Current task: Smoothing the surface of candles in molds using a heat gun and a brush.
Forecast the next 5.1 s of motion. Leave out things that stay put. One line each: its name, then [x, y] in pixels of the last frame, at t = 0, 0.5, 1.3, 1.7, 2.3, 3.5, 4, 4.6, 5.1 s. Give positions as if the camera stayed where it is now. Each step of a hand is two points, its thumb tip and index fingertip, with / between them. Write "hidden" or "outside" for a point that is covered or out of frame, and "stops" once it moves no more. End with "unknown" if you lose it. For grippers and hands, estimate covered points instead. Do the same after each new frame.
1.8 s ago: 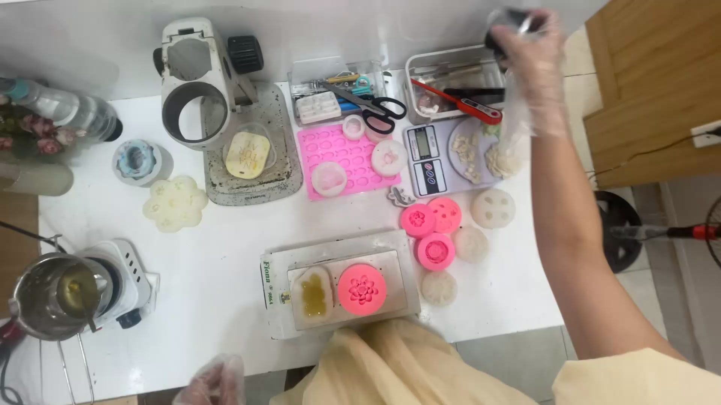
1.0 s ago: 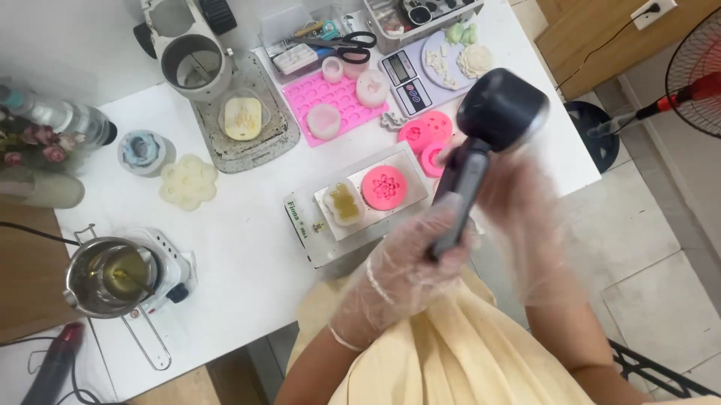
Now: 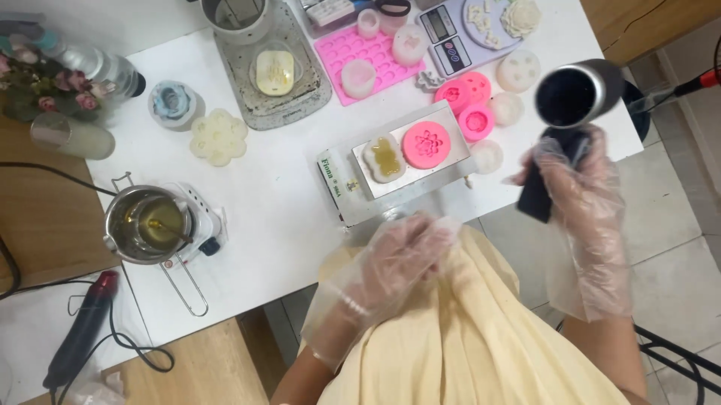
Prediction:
black handheld fan: [572, 113] [604, 106] [529, 53] [464, 74] [419, 110] [418, 105] [415, 104] [413, 111] [416, 111]
left hand: [446, 230]/[451, 247] [345, 197]/[346, 211] [389, 197]/[335, 153] [387, 189]/[340, 151] [388, 186]/[345, 150] [368, 210]/[319, 179] [353, 225]/[304, 202] stops
right hand: [543, 152]/[555, 127] [579, 147]/[602, 114] [555, 90]/[564, 51] [505, 98]/[490, 42] [466, 130]/[436, 76] [469, 123]/[431, 67] [467, 119]/[432, 64] [460, 122]/[422, 71] [463, 122]/[428, 71]

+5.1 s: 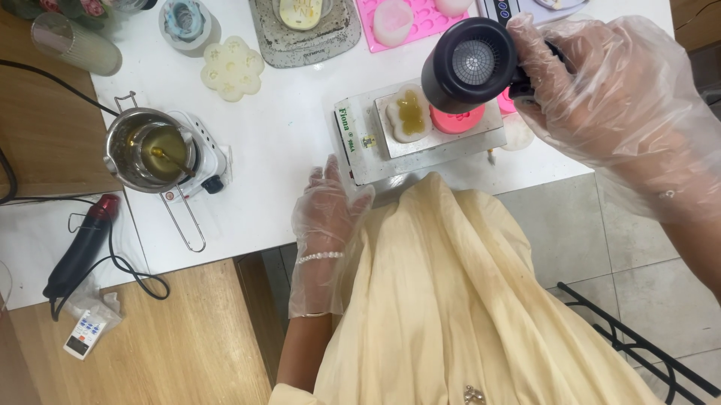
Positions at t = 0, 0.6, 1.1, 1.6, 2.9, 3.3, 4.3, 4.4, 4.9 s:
left hand: [372, 188]/[324, 156] [374, 188]/[324, 152] [410, 189]/[329, 121] [416, 178]/[359, 117] [378, 189]/[329, 146] [377, 190]/[329, 146] [378, 189]/[330, 144] stops
right hand: [530, 91]/[509, 16] [519, 101]/[501, 28] [522, 91]/[511, 28] [519, 103]/[506, 39] [527, 87]/[503, 29] [523, 95]/[497, 31] [520, 98]/[496, 39] [522, 89]/[499, 27] [517, 85]/[489, 33]

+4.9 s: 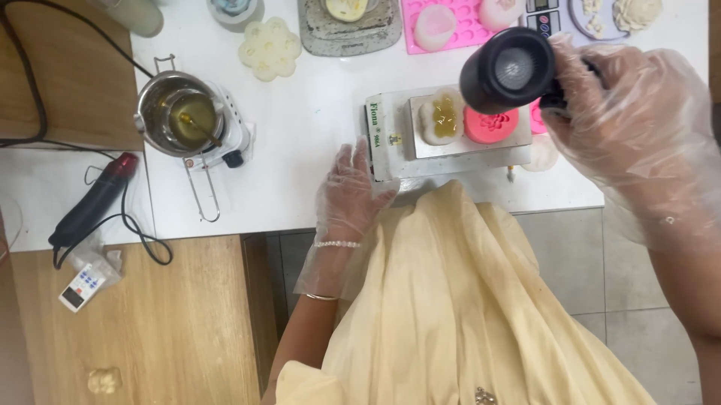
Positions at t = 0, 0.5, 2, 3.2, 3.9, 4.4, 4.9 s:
black handheld fan: [516, 72] [537, 62] [526, 75] [517, 83] stops
right hand: [556, 102]/[541, 44] [569, 96]/[563, 50] [569, 101]/[563, 52] [562, 102]/[554, 49] [562, 104]/[554, 50] [562, 105]/[556, 55] [565, 99]/[561, 55]

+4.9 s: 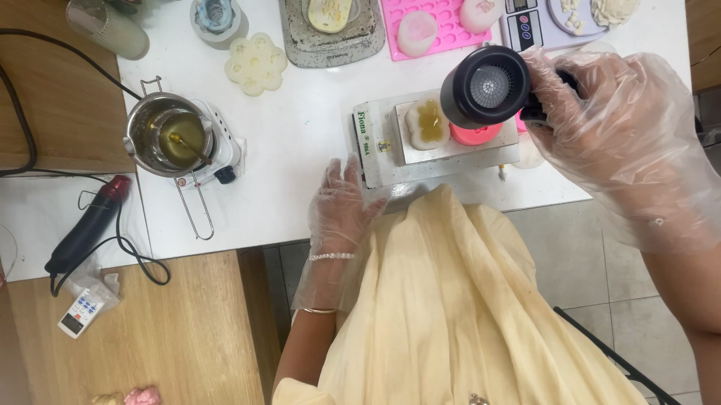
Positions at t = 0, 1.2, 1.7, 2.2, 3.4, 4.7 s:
right hand: [538, 97]/[528, 55] [552, 101]/[532, 47] [553, 97]/[533, 48] [551, 96]/[532, 46] [548, 107]/[534, 54] [543, 115]/[534, 56]

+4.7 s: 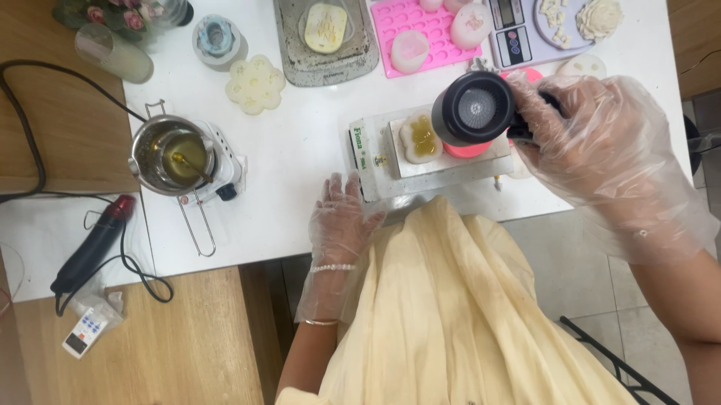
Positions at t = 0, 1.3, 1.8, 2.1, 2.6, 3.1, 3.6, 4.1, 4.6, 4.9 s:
black handheld fan: [481, 109] [502, 102] [519, 99] [528, 83] [516, 83] [490, 90] [486, 77] [490, 92] [521, 122] [546, 136]
left hand: [387, 211]/[349, 172] [379, 217]/[349, 170] [375, 219]/[347, 171] [378, 219]/[349, 172] [378, 215]/[347, 165] [399, 207]/[354, 158] [395, 209]/[349, 168] stops
right hand: [525, 127]/[508, 75] [536, 136]/[541, 77] [554, 133]/[554, 75] [559, 117]/[560, 67] [549, 115]/[547, 65] [528, 115]/[521, 62] [529, 98]/[518, 41] [530, 112]/[526, 72] [542, 133]/[549, 111] [548, 159]/[566, 154]

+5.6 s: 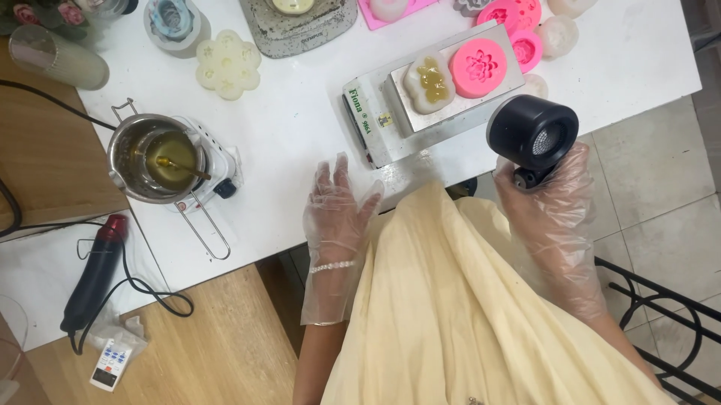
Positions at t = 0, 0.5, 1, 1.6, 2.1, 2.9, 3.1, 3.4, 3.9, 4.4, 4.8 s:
black handheld fan: [532, 139] [519, 142] [521, 138] [510, 138] [510, 140] [501, 138] [501, 138] [499, 137] [500, 138] [474, 138] [433, 152]
left hand: [381, 191]/[336, 154] [379, 193]/[337, 153] [379, 193]/[337, 153] [383, 188]/[337, 150] [424, 149]/[340, 109] [425, 147]/[372, 88] [428, 144]/[377, 85] [428, 145]/[381, 83] [371, 92]/[358, 80] [484, 190]/[450, 156] [464, 176]/[462, 162]
right hand: [502, 155]/[532, 147] [494, 161]/[530, 149] [497, 157]/[531, 143] [489, 163]/[527, 144] [490, 163]/[524, 142] [484, 165]/[522, 139] [485, 162]/[522, 139] [484, 163]/[521, 139] [485, 162]/[520, 141] [458, 172]/[492, 148] [431, 190]/[443, 174]

